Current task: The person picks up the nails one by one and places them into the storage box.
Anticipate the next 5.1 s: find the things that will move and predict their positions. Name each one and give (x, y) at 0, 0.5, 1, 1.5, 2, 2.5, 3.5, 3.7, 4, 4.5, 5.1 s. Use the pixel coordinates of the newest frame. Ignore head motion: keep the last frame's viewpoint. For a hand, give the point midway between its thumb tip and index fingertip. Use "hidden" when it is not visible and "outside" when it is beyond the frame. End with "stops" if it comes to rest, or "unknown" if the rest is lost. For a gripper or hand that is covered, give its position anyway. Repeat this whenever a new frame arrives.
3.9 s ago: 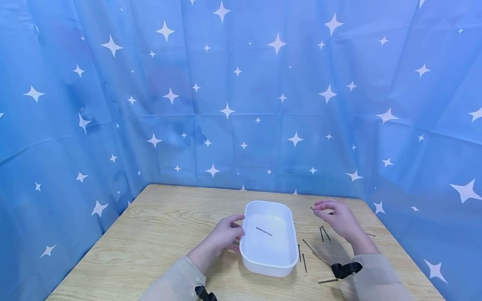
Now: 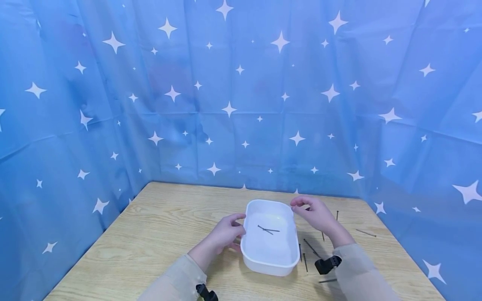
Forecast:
right hand: (297, 206) (309, 204) (320, 203) (329, 202) (341, 205) (355, 209) (374, 222) (375, 227) (376, 232) (375, 236) (375, 240)

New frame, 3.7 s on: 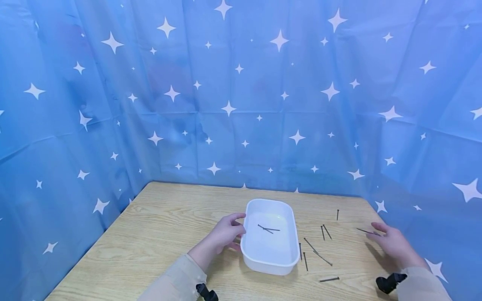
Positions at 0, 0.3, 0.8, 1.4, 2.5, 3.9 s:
right hand: (376, 226) (376, 231) (375, 235) (376, 239) stops

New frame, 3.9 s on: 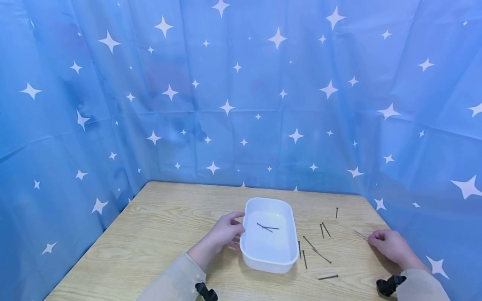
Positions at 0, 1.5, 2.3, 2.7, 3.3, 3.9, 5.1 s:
dark metal nail: (361, 235) (339, 216) (319, 210) (310, 208) (296, 208) (287, 212) hidden
right hand: (375, 240) (352, 220) (332, 215) (323, 212) (310, 211) (302, 213) (291, 213)

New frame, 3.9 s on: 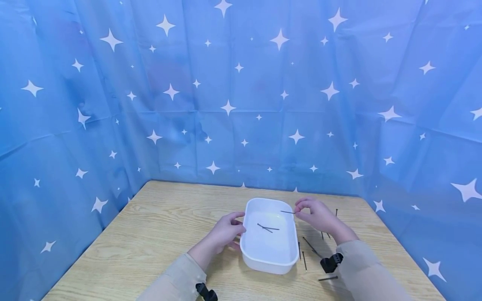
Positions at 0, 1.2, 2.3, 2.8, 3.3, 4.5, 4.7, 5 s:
dark metal nail: (288, 212) hidden (279, 229) stops
right hand: (302, 214) (291, 214) (296, 209) (305, 209) (313, 213) (330, 236) (332, 239) (334, 244)

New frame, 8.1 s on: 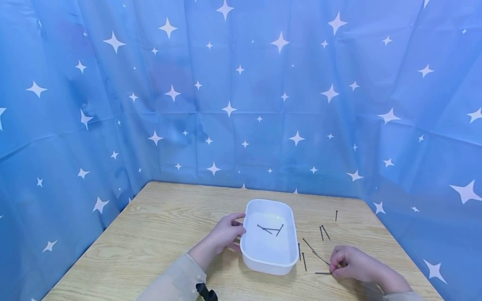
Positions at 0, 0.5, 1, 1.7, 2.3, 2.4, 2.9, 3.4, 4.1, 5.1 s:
dark metal nail: (323, 273) (323, 273) (323, 271) (323, 263) (323, 252) (323, 251) (323, 248) (322, 244) (312, 229) (298, 213)
right hand: (340, 275) (340, 275) (340, 273) (339, 266) (340, 256) (340, 255) (340, 250) (338, 247) (328, 233) (312, 217)

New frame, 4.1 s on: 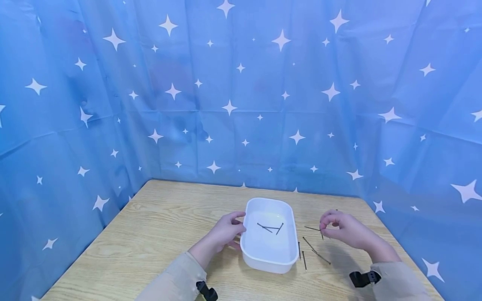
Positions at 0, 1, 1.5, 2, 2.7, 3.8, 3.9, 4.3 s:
dark metal nail: (313, 228) (298, 212) (293, 208) (287, 204) (276, 204) (271, 208) (270, 223) (270, 223)
right hand: (328, 232) (312, 216) (307, 211) (301, 208) (290, 208) (284, 209) stops

